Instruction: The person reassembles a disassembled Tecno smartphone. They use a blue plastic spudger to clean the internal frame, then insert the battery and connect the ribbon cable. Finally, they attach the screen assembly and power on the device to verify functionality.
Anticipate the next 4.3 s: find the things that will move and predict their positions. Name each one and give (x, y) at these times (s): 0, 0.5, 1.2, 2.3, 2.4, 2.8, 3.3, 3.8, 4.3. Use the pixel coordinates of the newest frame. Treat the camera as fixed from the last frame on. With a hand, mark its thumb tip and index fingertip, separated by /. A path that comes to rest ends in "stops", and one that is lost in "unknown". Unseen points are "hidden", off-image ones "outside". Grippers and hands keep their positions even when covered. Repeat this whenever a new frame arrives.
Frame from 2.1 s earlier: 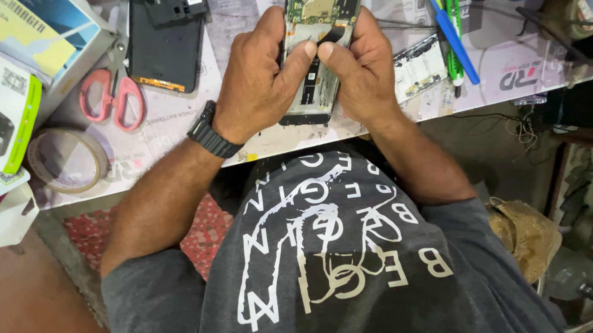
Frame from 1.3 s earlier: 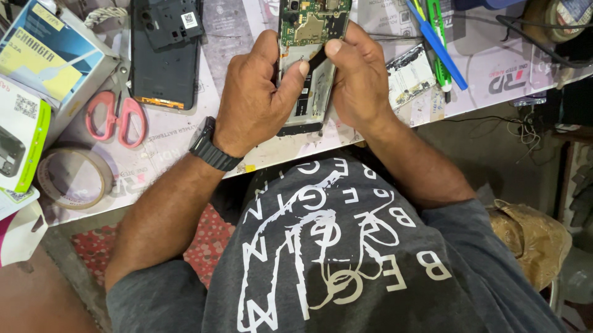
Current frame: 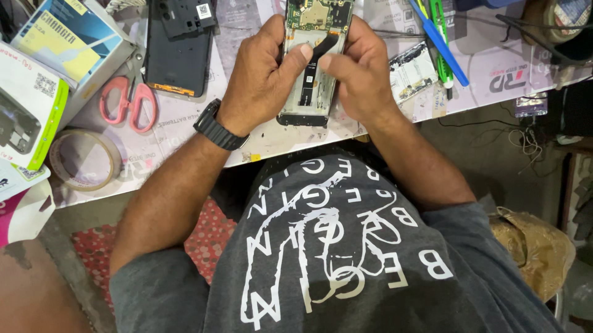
opened smartphone frame with green circuit board: (312, 48) (318, 50) (293, 37) (300, 48) (295, 48) (296, 43) (294, 43) (292, 64) (291, 35)
Tecno phone battery: (410, 72) (410, 72) (412, 78) (401, 97) (354, 92) (300, 75) (322, 90) (343, 84) (325, 78)
left hand: (310, 46)/(301, 42) (315, 62)/(308, 39) (299, 50)/(298, 24) (278, 35)/(299, 27) (260, 25)/(292, 11) (268, 33)/(294, 27) (257, 24)/(290, 21) (290, 46)/(271, 23) (327, 82)/(325, 64)
right hand: (327, 59)/(316, 25) (327, 53)/(323, 30) (388, 87)/(408, 56) (416, 116)/(427, 105) (376, 115)/(384, 112) (318, 105)/(320, 101) (334, 91)/(356, 86) (357, 79)/(362, 59) (341, 75)/(340, 55)

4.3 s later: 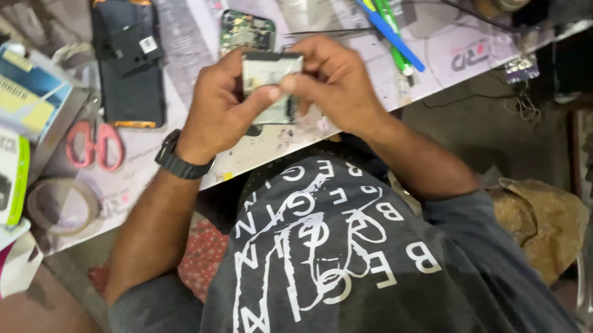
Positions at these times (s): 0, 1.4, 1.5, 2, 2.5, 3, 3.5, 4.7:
Tecno phone battery: (271, 88) (249, 95) (249, 98) (249, 94) stops
blue plastic brush tool: (392, 35) (319, 52) (323, 52) (321, 51) (327, 51) (316, 66) (327, 45) (318, 62)
left hand: (276, 91)/(272, 73) (254, 92)/(261, 59) (255, 94)/(263, 60) (254, 92)/(261, 57) (256, 93)/(263, 59) (254, 90)/(261, 55) stops
right hand: (288, 82)/(285, 61) (323, 58)/(311, 48) (327, 54)/(316, 46) (326, 54)/(313, 49) (323, 54)/(315, 45) (325, 61)/(311, 54) (326, 52)/(315, 45) (318, 49)/(310, 42)

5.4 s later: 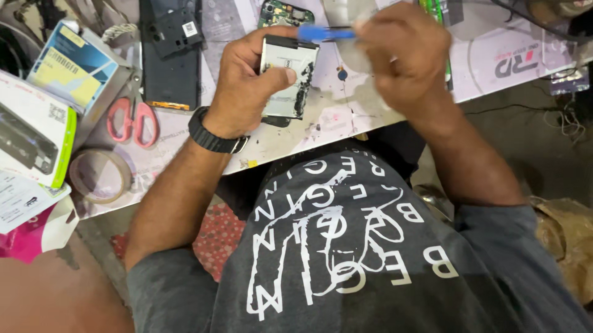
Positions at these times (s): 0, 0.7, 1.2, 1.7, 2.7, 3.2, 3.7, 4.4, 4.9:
Tecno phone battery: (286, 78) (289, 79) (283, 88) (328, 118) (328, 118) (328, 118) (301, 107) (305, 113) (298, 113)
blue plastic brush tool: (361, 34) (346, 57) (427, 22) (421, 34) (424, 9) (396, 66) (385, 81) (357, 74) (356, 55)
left hand: (291, 74)/(303, 38) (291, 75)/(303, 39) (283, 75)/(281, 32) (316, 71)/(309, 37) unknown
right hand: (370, 46)/(356, 41) (363, 39)/(355, 30) (427, 37)/(428, 28) (417, 38)/(425, 5) (416, 14)/outside (391, 80)/(398, 48) (380, 90)/(384, 69) (364, 74)/(351, 68) (363, 58)/(349, 58)

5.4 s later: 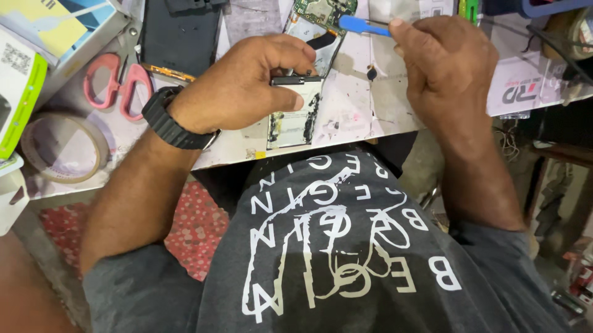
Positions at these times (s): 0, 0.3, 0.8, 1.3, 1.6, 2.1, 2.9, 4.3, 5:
Tecno phone battery: (295, 112) (291, 112) (290, 107) (294, 96) (293, 94) (296, 94) (293, 95) stops
blue plastic brush tool: (397, 33) (376, 40) (384, 23) (390, 25) (390, 26) (393, 26) (358, 35) (348, 28) (350, 32)
left hand: (300, 107)/(312, 79) (299, 108)/(310, 80) (299, 105)/(310, 78) (292, 98)/(309, 78) (292, 96)/(307, 79) (292, 98)/(308, 82) (291, 94)/(308, 76) stops
right hand: (414, 47)/(400, 35) (392, 44)/(372, 34) (392, 22)/(378, 17) (406, 34)/(388, 16) (407, 38)/(389, 19) (400, 37)/(390, 19) (377, 45)/(359, 26) (364, 39)/(351, 24) (363, 43)/(350, 27)

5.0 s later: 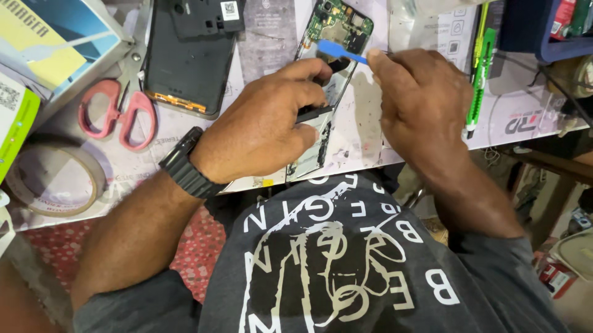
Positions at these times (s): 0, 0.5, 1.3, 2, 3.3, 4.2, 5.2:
blue plastic brush tool: (372, 62) (375, 56) (373, 59) (388, 49) (369, 61) (368, 59) (397, 68)
right hand: (386, 74)/(375, 58) (395, 63)/(379, 50) (387, 70)/(372, 51) (401, 62)/(388, 51) (388, 58)/(374, 51) (395, 60)/(375, 53) (401, 72)/(389, 65)

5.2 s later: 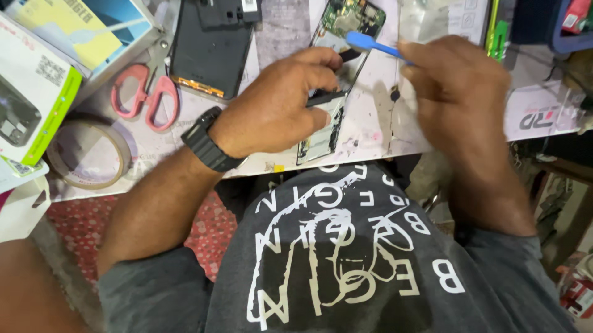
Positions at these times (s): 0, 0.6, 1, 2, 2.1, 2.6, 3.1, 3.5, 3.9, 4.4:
opened smartphone frame with green circuit board: (335, 54) (335, 54) (335, 54) (335, 54) (335, 54) (335, 54) (326, 54) (319, 63) (317, 66) (321, 55)
Tecno phone battery: (322, 128) (327, 125) (336, 120) (372, 113) (389, 95) (404, 81) (408, 86) (404, 83) (351, 73) (330, 67)
blue plastic brush tool: (405, 56) (405, 88) (411, 97) (482, 89) stops
left hand: (321, 118)/(334, 91) (332, 119)/(339, 100) (336, 113)/(351, 87) (370, 108)/(374, 71) (358, 82)/(337, 41) (327, 80)/(295, 22) (321, 67)/(303, 26) (319, 61)/(305, 26) (323, 41)/(336, 37) (286, 12)/(340, 24)
right hand: (411, 63)/(399, 55) (406, 91)/(400, 85) (417, 101)/(416, 89) (411, 114)/(356, 110) (425, 115)/(371, 88) (426, 93)/(423, 41) (419, 91)/(414, 66) (415, 91)/(413, 63) (371, 83)/(377, 61) (349, 80)/(358, 57)

